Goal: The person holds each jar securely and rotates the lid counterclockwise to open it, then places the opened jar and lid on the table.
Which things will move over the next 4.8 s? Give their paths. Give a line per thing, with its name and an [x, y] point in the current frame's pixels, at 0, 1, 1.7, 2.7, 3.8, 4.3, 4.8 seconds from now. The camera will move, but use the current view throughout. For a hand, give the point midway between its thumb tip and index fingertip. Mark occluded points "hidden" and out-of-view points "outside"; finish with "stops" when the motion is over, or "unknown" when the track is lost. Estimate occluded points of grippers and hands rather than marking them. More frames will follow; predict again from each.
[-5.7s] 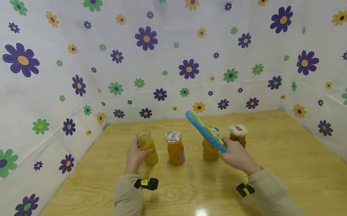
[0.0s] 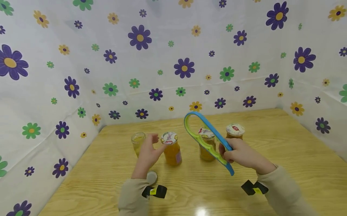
blue and green jar opener: [208, 140] [213, 125] [212, 125] [210, 126] [203, 137] [201, 142] [200, 144]
jar of orange fruit with purple label: [172, 152] [175, 153] [179, 154] [180, 152] [185, 156] stops
white lid with pink print: [169, 138] [173, 140] [177, 142] [176, 136] [181, 141] [184, 138] [185, 139]
left hand: [158, 137] [170, 142] [176, 146] [178, 141] [184, 145] stops
right hand: [214, 152] [217, 141] [216, 135] [217, 136] [214, 145] [213, 147] [210, 148]

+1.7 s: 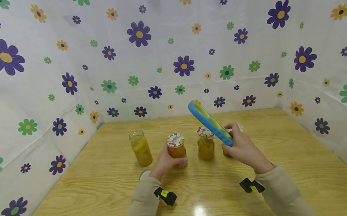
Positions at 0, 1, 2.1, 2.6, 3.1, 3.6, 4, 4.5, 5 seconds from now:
blue and green jar opener: [210, 124] [209, 125] [202, 135] [199, 140] [198, 143] stops
jar of orange fruit with purple label: [177, 153] [178, 150] [183, 155] [184, 154] [183, 155] [183, 156] stops
white lid with pink print: [175, 140] [174, 135] [179, 139] [182, 137] [183, 137] [183, 139] stops
left hand: [174, 145] [177, 139] [182, 144] [183, 144] [183, 143] [184, 144] stops
right hand: [215, 134] [216, 135] [212, 144] [211, 146] [208, 147] [209, 147] [210, 149] [212, 151] [214, 152]

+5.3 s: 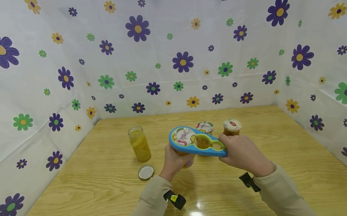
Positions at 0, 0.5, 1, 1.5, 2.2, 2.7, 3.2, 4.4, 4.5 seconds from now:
blue and green jar opener: [198, 142] [199, 143] [199, 144] [200, 145] [200, 145] [205, 149] [209, 151] [214, 144] [214, 142]
jar of orange fruit with purple label: [183, 154] [186, 156] [186, 158] [186, 159] [187, 160] [190, 167] [194, 170] [196, 166] [196, 164]
white lid with pink print: [183, 136] [184, 138] [185, 140] [185, 141] [185, 142] [188, 147] [192, 150] [197, 138] [197, 136]
left hand: [185, 142] [186, 144] [186, 144] [187, 146] [186, 147] [191, 151] [194, 154] [198, 157] [197, 157]
right hand: [213, 149] [215, 149] [216, 150] [216, 150] [216, 150] [220, 148] [225, 148] stops

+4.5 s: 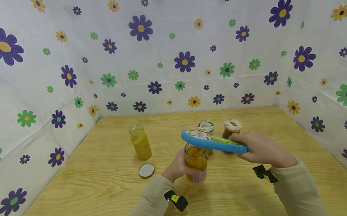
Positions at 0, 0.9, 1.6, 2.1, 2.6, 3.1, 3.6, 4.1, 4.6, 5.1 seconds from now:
blue and green jar opener: [214, 142] [214, 137] [216, 127] [216, 129] [216, 132] [216, 134] [214, 135] [210, 139] [203, 145] [195, 152]
jar of orange fruit with purple label: [196, 163] [194, 156] [185, 149] [182, 149] [181, 149] [180, 148] [177, 145] [174, 141] stops
white lid with pink print: [197, 136] hidden [203, 123] [202, 125] hidden hidden hidden hidden hidden [181, 150]
left hand: [198, 156] [195, 151] [185, 142] [182, 142] [180, 143] [179, 140] [173, 138] [169, 137] [167, 135] [163, 132]
right hand: [224, 147] [223, 147] [223, 142] [223, 144] [225, 147] [225, 147] [225, 147] [218, 148] [210, 153] [204, 160]

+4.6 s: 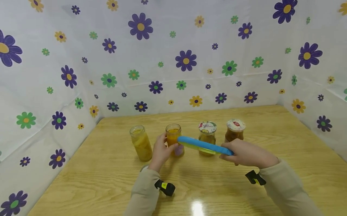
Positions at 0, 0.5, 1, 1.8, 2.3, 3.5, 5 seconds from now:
blue and green jar opener: [205, 146] [197, 154] [196, 164] [192, 173] [192, 174] [212, 136] [224, 127]
white lid with pink print: hidden [183, 151] [179, 159] [174, 167] [182, 161] stops
short jar of yellow fruit: [207, 142] [207, 142] [207, 142] [207, 142] [207, 142] [207, 142] [207, 150]
white lid with red and green print: [208, 127] [208, 127] [208, 127] [208, 127] [208, 127] [208, 127] [207, 136]
left hand: [169, 135] [164, 133] [161, 132] [163, 134] [164, 134] [178, 147] [204, 140]
right hand: [213, 155] [207, 161] [199, 167] [194, 174] [193, 174] [221, 144] [237, 137]

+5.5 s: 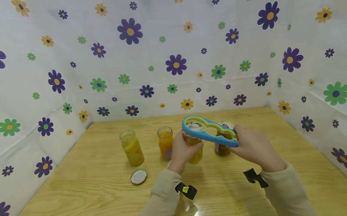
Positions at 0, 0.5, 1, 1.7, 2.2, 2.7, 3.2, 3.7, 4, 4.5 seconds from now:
short jar of yellow fruit: [194, 146] [191, 147] [191, 147] [191, 147] [191, 148] [191, 148] [191, 149] [191, 151] [191, 151] [196, 153]
white lid with red and green print: [194, 128] [193, 129] [192, 129] [192, 129] [192, 130] [192, 130] [192, 131] [192, 131] [191, 133] [197, 134]
left hand: [191, 135] [190, 135] [189, 135] [189, 135] [189, 135] [188, 137] [189, 136] [190, 137] [192, 140] [197, 141]
right hand: [224, 141] [223, 142] [222, 143] [222, 143] [224, 141] [225, 141] [226, 141] [225, 141] [226, 141] [233, 140]

